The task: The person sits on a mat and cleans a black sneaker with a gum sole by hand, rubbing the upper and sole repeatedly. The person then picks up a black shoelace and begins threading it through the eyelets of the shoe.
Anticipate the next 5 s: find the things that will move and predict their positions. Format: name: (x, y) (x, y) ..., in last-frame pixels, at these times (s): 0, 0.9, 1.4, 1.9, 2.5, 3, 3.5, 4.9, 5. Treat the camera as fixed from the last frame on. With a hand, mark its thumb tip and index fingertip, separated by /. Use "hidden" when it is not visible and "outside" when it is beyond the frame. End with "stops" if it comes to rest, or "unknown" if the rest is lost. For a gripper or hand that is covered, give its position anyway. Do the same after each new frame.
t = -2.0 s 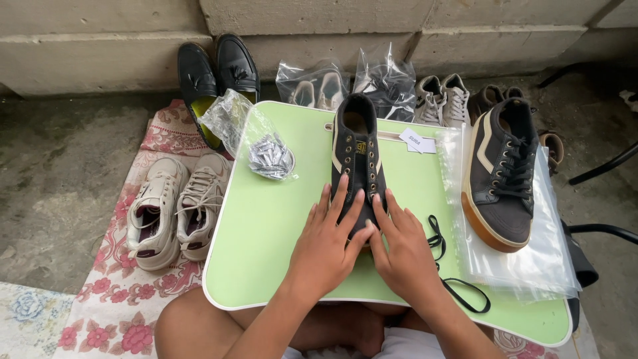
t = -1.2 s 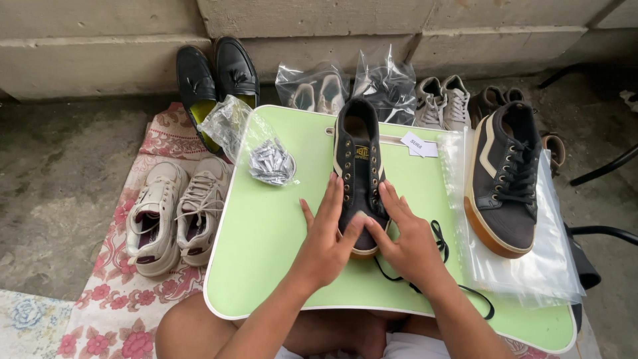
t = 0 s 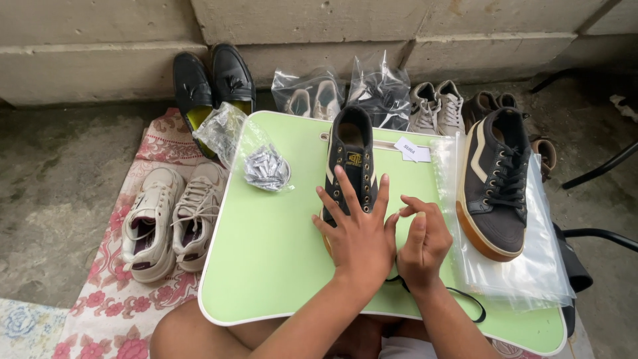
unlaced black sneaker with gum sole: (352, 183) (379, 214) (360, 209) (363, 203) (357, 207) (357, 201) (359, 202) (361, 178) (347, 171)
left hand: (397, 216)/(385, 178) (368, 278)/(383, 213) (397, 231)/(396, 198) (370, 217)/(340, 174) (350, 216)/(346, 195) (351, 223)/(335, 196) (340, 221)/(313, 195) (350, 187)/(340, 157) (344, 179)/(338, 153)
right hand: (426, 215)/(403, 198) (426, 192)/(467, 156) (412, 193)/(431, 166) (426, 183)/(432, 162) (415, 188)/(411, 160) (401, 189)/(426, 158) (431, 185)/(427, 158) (380, 160)/(382, 128) (358, 171)/(362, 140)

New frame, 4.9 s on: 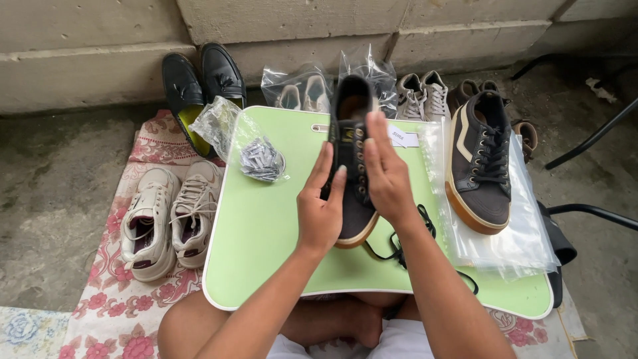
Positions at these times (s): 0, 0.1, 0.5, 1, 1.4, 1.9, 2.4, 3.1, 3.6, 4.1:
unlaced black sneaker with gum sole: (352, 163) (338, 157) (337, 164) (342, 164) stops
black shoelace: (411, 247) (411, 247) (411, 247) (411, 247) (415, 231) (386, 168) (384, 150) (379, 155) (371, 156) (372, 161)
left hand: (343, 171)/(331, 143) (336, 165)/(328, 141) (336, 185)/(328, 153) (351, 186)/(328, 154) (349, 186)/(328, 153) (352, 154)/(344, 136) (362, 162)/(357, 162) (330, 149)/(324, 137) (326, 153)/(328, 162) (374, 176)/(369, 165)
right hand: (369, 143)/(369, 113) (348, 156)/(351, 126) (349, 178)/(342, 153) (368, 260)/(370, 228) (406, 219)/(405, 215) (371, 162)/(374, 162) (367, 168)/(366, 169) (383, 165)/(379, 173) stops

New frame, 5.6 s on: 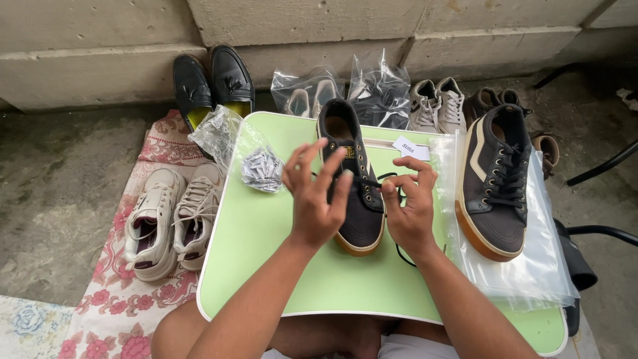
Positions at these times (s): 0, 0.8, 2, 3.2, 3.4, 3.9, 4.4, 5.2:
black shoelace: (374, 184) (374, 188) (363, 182) (370, 186) (367, 188) (362, 178) (351, 176) (351, 186)
left hand: (348, 173)/(345, 152) (374, 192)/(369, 185) (320, 162)/(315, 171) (346, 173)/(341, 152) (373, 188)/(361, 186) (337, 171)/(332, 153) (321, 165)/(318, 173) (364, 183)/(356, 191)
right hand: (387, 182)/(382, 192) (374, 188)/(373, 194) (394, 185)/(390, 200) (375, 185)/(371, 194) (373, 186)/(372, 194) (386, 180)/(381, 188) (374, 183)/(375, 191) (377, 184)/(375, 194)

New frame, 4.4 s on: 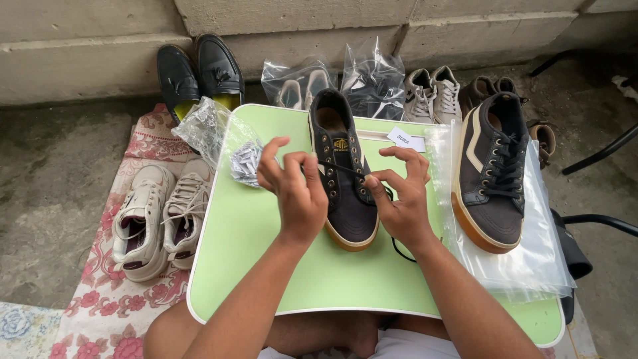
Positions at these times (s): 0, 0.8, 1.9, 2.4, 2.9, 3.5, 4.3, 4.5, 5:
black shoelace: (344, 170) (344, 181) (333, 166) (309, 183) (329, 167) (306, 179) (333, 172) (334, 173) (304, 180)
left hand: (313, 158)/(310, 167) (357, 177)/(350, 186) (306, 155)/(305, 161) (364, 181)/(357, 187) (340, 161)/(334, 170) (366, 181)/(356, 188) (330, 167)/(333, 179) (333, 169)/(335, 183) (354, 180)/(348, 191)
right hand: (368, 177)/(369, 185) (372, 178)/(369, 189) (372, 177)/(368, 191) (362, 188)/(364, 186) (364, 181)/(366, 186) (368, 181)/(368, 186) (381, 175)/(378, 187) (387, 170)/(382, 177) (356, 188)/(364, 167)

